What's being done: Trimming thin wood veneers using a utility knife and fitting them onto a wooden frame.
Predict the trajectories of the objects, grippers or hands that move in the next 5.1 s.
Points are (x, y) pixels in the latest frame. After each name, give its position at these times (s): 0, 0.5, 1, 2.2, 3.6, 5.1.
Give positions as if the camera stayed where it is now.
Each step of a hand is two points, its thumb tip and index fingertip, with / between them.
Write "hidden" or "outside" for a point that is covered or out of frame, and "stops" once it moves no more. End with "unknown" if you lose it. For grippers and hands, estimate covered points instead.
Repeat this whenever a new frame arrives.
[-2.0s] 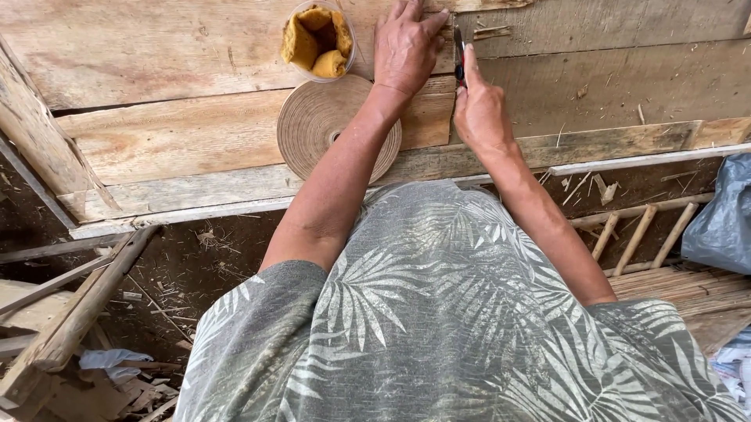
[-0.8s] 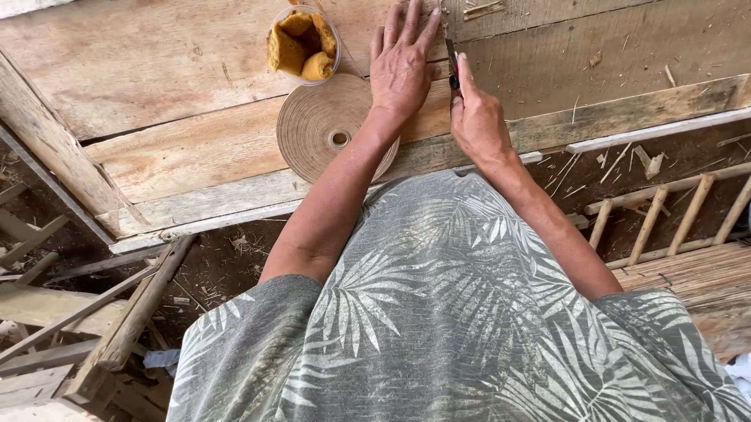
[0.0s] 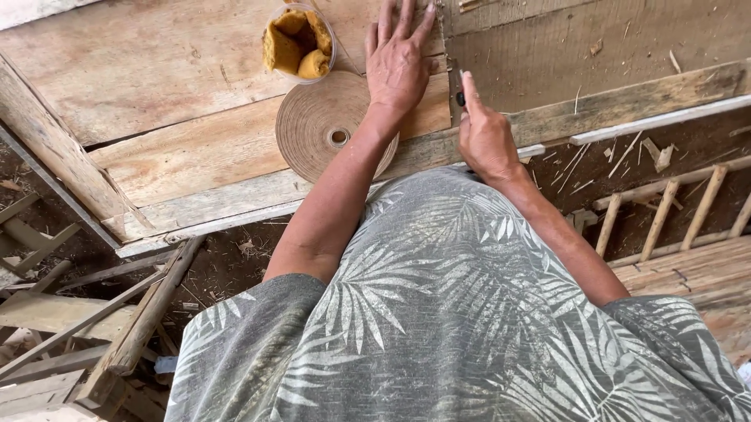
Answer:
red utility knife: (461, 96) (447, 50) (453, 97) (454, 88) (453, 101) outside
left hand: (434, 64)/(431, 5) (430, 65)/(428, 8) (434, 65)/(428, 12) (432, 67)/(428, 8) (437, 75)/(429, 12) (436, 75)/(415, 7)
right hand: (466, 113)/(470, 74) (454, 72)/(458, 28) (461, 116)/(461, 77) (459, 109)/(462, 69) (457, 119)/(463, 82) outside

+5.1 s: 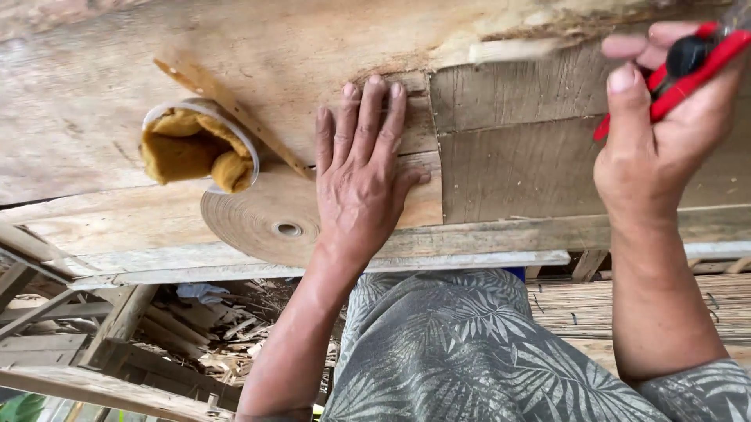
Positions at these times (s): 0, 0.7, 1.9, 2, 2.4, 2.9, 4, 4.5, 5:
red utility knife: (686, 68) (616, 142) (464, 198) (459, 194) (436, 163) (440, 190) (438, 177) (438, 200) (441, 220)
left hand: (428, 174)/(398, 92) (422, 167)/(398, 87) (425, 174)/(398, 95) (423, 176)/(397, 95) (418, 169)/(399, 97) (423, 157)/(407, 106) (426, 159)/(407, 105) unknown
right hand: (627, 65)/(664, 38) (583, 121)/(563, 128) (461, 210)/(484, 174) (458, 205)/(481, 168) (442, 181)/(454, 142) (445, 208)/(456, 174) (445, 197)/(457, 162) (445, 220)/(453, 190) (446, 240)/(456, 211)

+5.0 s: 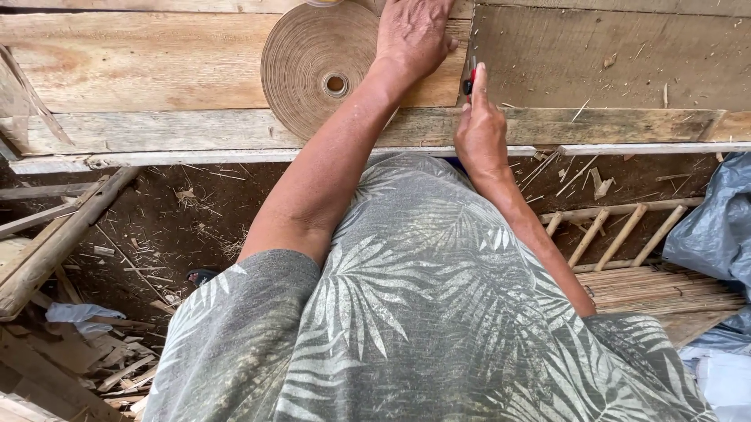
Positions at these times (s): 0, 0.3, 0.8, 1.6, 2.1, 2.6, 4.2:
red utility knife: (471, 82) (489, 45) (473, 53) (507, 66) (569, 38) (569, 38) (476, 44)
left hand: (454, 40)/(447, 4) (455, 37)/outside (453, 37)/outside (459, 38)/outside (458, 33)/outside (455, 41)/outside (449, 35)/outside
right hand: (468, 109)/(487, 67) (488, 62)/(508, 19) (473, 77)/(492, 34) (504, 84)/(527, 48) (465, 8)/outside (470, 39)/outside (473, 69)/(492, 25)

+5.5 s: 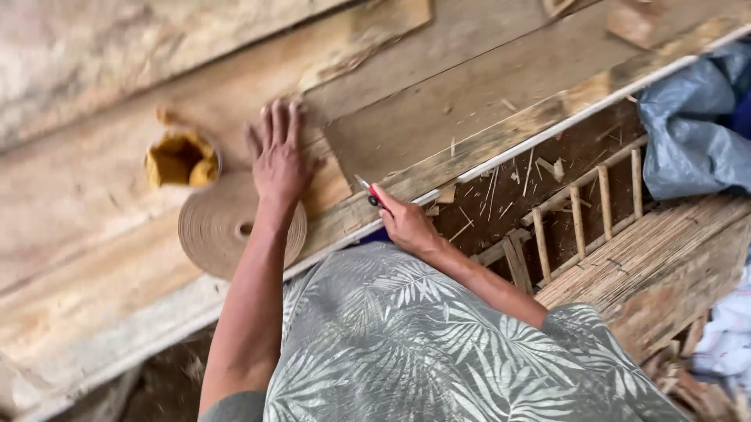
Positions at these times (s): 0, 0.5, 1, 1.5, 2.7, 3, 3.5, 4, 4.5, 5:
red utility knife: (375, 198) (401, 174) (450, 149) (497, 103) (466, 71) (481, 65) stops
left hand: (322, 161)/(294, 104) (338, 146)/(310, 107) (396, 158)/(398, 129) (383, 179)/(372, 161) (397, 141)/(363, 117) (419, 83)/(372, 73) (419, 61)/(372, 83) (426, 72)/(379, 94) (422, 75)/(378, 95) (622, 16)/(595, 18)
right hand: (383, 207)/(377, 180) (397, 188)/(399, 179) (446, 163)/(449, 163) (491, 111)/(499, 105) (473, 82)/(481, 62) outside outside outside outside (686, 21)/(680, 23)

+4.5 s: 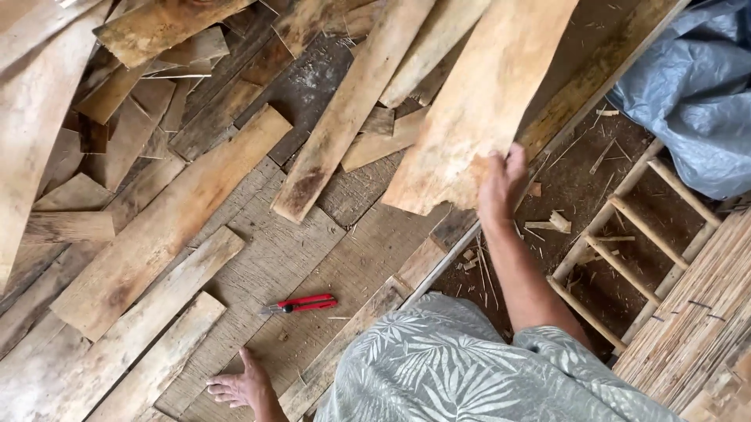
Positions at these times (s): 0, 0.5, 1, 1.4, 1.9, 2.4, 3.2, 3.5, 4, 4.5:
wide orange-brown veneer sheet with ragged end: (495, 70) (472, 114) (443, 149) (445, 164) (374, 255) (289, 304) (300, 313) (297, 314) stops
left hand: (240, 348)/(206, 384) (349, 265)/(349, 253) (332, 283)/(322, 277) (278, 343)/(266, 338) (272, 378)/(258, 369) outside (201, 416)/(189, 418) (197, 420)/outside outside outside
right hand: (494, 154)/(492, 155) (443, 209)/(449, 203) (450, 206)/(454, 204) (460, 184)/(467, 177) (435, 225)/(444, 220) (353, 277)/(360, 274) (356, 295)/(361, 298) stops

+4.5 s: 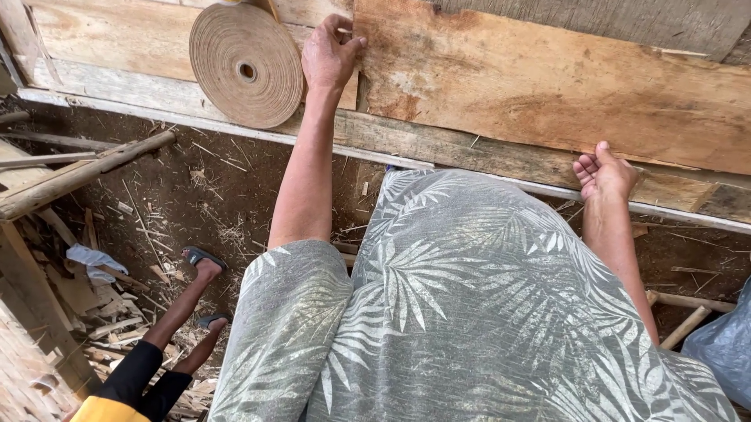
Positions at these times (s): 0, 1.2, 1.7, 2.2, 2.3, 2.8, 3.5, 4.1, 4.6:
red utility knife: (613, 95) (613, 95) (613, 95) (613, 95) (613, 95) (603, 103) (592, 113) (678, 144) (724, 164)
wide orange-brown veneer sheet with ragged end: (569, 91) (608, 105) (616, 111) (672, 106) (644, 100) (617, 92) (555, 2) (567, 69) (607, 64)
left hand: (366, 40)/(353, 30) (350, 45)/(345, 34) (401, 82)/(386, 28) (438, 72)/(419, 78) (440, 55)/(420, 58) (411, 48)/(402, 49) outside (413, 25)/(399, 21) (437, 77)/(451, 73)
right hand: (599, 140)/(600, 150) (590, 144)/(588, 157) (603, 148)/(603, 164) (721, 162)/(695, 139) (723, 147)/(702, 131) (668, 140)/(680, 137) (596, 118)/(598, 118) (665, 119)/(677, 119) outside/(746, 152)

